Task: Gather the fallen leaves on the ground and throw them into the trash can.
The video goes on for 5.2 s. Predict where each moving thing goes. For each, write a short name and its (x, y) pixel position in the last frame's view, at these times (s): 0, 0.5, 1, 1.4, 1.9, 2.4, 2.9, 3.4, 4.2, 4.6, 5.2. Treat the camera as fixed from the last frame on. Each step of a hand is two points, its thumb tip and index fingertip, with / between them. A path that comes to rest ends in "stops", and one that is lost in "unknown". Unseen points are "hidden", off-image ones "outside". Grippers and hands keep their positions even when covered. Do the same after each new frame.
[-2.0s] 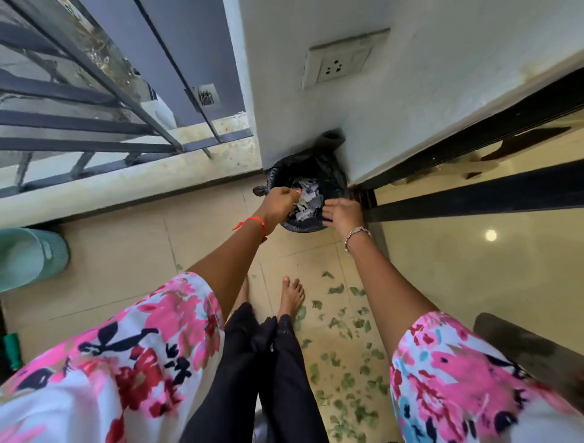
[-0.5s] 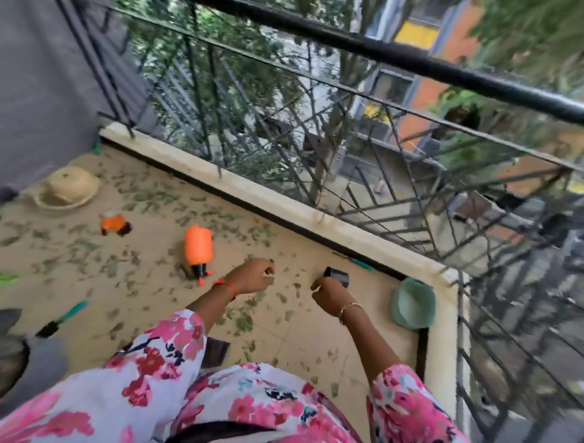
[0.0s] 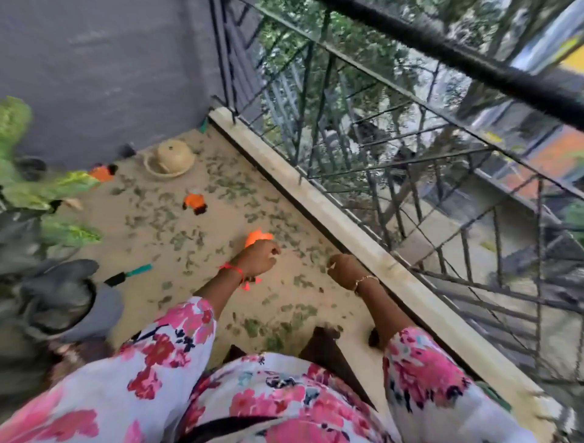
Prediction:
bunch of green fallen leaves: (226, 183) (226, 183) (226, 183) (226, 183) (226, 183) (226, 183) (226, 183) (226, 183) (211, 168) (213, 171) (211, 174)
left hand: (270, 257)/(277, 249) (285, 183)/(287, 181) (270, 141)/(258, 132) (237, 112)/(227, 107) (201, 87)/(193, 86) (187, 74)/(182, 80) (198, 124)/(188, 125) (198, 146)/(187, 148) (191, 148)/(181, 151) (185, 147)/(182, 150) (173, 143)/(165, 144)
right hand: (332, 268)/(330, 266) (334, 170)/(331, 173) (305, 127)/(302, 128) (270, 90)/(268, 91) (223, 41)/(225, 69) (207, 71)/(209, 73) (207, 125)/(210, 124) (203, 137)/(204, 133) (181, 139)/(178, 139) (188, 147)/(184, 150) (190, 147)/(185, 147)

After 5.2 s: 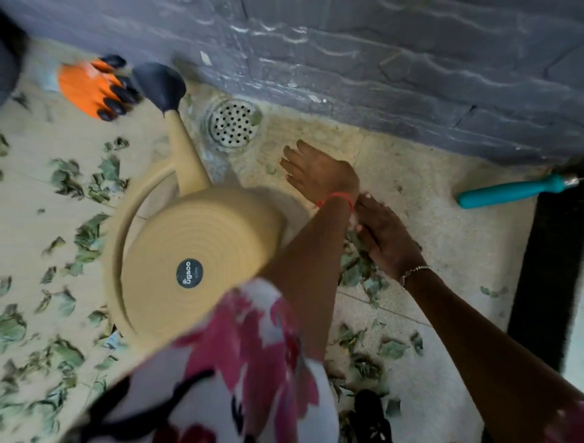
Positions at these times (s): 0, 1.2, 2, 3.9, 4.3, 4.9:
bunch of green fallen leaves: (360, 267) (346, 272) (343, 264) (360, 297) (377, 301) (376, 341)
left hand: (323, 162)/(296, 142) (246, 124)/(245, 121) (279, 139)/(273, 140) (341, 233)/(338, 230) (348, 237)/(329, 210) (358, 298)/(350, 264)
right hand: (360, 223)/(350, 198) (357, 223)/(352, 196) (357, 225)/(353, 197) (377, 287)/(357, 264) (387, 200)/(397, 171) (464, 293)/(495, 271)

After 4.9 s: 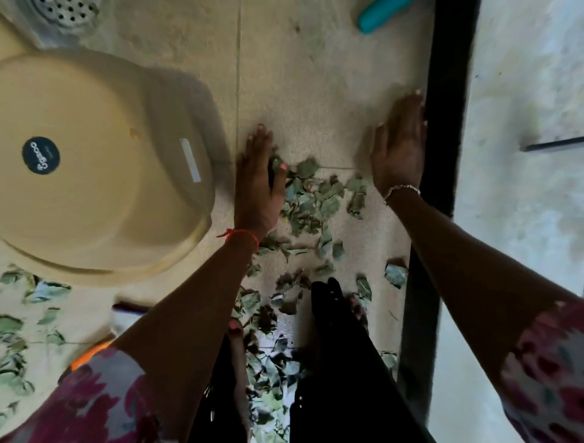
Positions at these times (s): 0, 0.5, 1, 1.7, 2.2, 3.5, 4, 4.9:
bunch of green fallen leaves: (310, 199) (296, 256) (280, 305) (286, 266) (267, 266) (257, 305) (248, 336) (249, 368)
left hand: (281, 160)/(268, 131) (293, 218)/(286, 193) (273, 361)/(272, 317) (261, 297)/(224, 259) (252, 291)/(228, 255) (230, 286)/(227, 250) (208, 332)/(218, 311) (204, 389)/(193, 351)
right hand: (379, 123)/(405, 95) (295, 216)/(288, 187) (342, 343)/(347, 304) (353, 271)/(381, 248) (277, 254)/(289, 212) (235, 288)/(229, 255) (228, 316)/(219, 282) (252, 431)/(226, 393)

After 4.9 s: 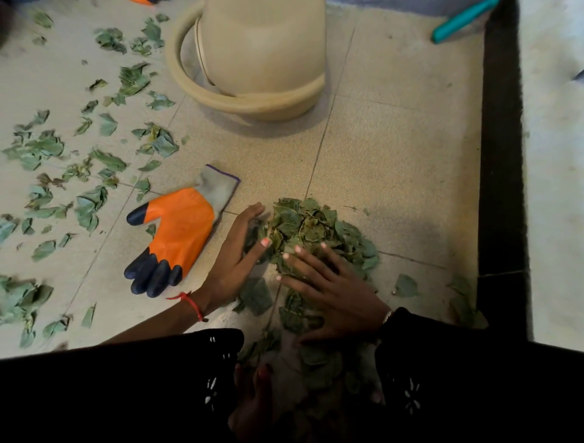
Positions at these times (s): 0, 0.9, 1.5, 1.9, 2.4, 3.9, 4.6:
bunch of green fallen leaves: (315, 236) (311, 232) (308, 217) (301, 209) (305, 203) hidden hidden
left hand: (268, 236)/(264, 208) (284, 191)/(291, 181) (305, 191)/(315, 190) (294, 181)/(305, 182) (301, 173)/(312, 165) unknown
right hand: (293, 335)/(279, 269) (321, 248)/(340, 201) (311, 189)/(307, 185) (305, 181)/(304, 179) (306, 178)/(301, 170) unknown

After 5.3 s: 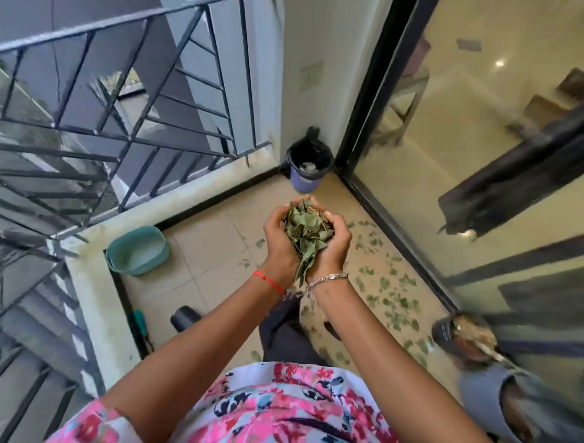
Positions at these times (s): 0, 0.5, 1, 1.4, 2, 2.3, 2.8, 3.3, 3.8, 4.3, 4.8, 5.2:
bunch of green fallen leaves: (307, 233) (305, 138) (315, 145) (306, 171) (306, 171) (306, 171) hidden hidden hidden hidden hidden hidden
left hand: (298, 207)/(309, 200) (297, 85)/(306, 85) (313, 114)/(320, 114) (301, 144)/(301, 155) (331, 97)/(330, 104) (366, 69)/(368, 77) (358, 176)/(394, 181) (275, 353)/(315, 397) outside outside outside outside
right hand: (317, 213)/(303, 201) (314, 89)/(304, 90) (323, 117)/(320, 116) (321, 135)/(318, 138) (336, 99)/(336, 103) (377, 71)/(374, 77) (355, 173)/(384, 191) (257, 361)/(282, 418) outside outside outside outside

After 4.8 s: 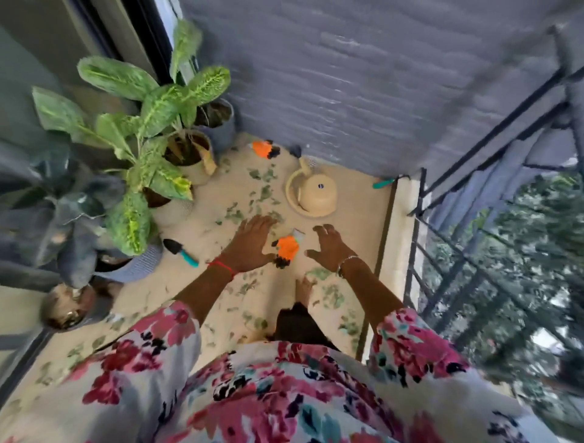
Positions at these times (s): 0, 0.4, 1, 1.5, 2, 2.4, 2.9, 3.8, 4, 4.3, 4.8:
bunch of green fallen leaves: (263, 185) (263, 185) (263, 185) (263, 185) (263, 185) (267, 180) (251, 178) (251, 176) (251, 176) (252, 192) (253, 197)
left hand: (277, 252)/(273, 215) (279, 172)/(270, 145) (249, 150)/(243, 137) (256, 186)/(251, 174) (258, 181)/(251, 175) (258, 182)/(252, 173) (240, 165)/(234, 159) (237, 165)/(241, 165) (241, 170)/(242, 166) (245, 180)/(248, 178) (240, 195)/(237, 190)
right hand: (307, 251)/(315, 226) (299, 165)/(303, 148) (260, 143)/(269, 141) (277, 165)/(282, 161) (287, 154)/(288, 147) (278, 164)/(280, 162) (249, 170)/(250, 165) (250, 169)/(250, 163) (249, 170)/(248, 165) (247, 179)/(245, 178) (263, 194)/(269, 189)

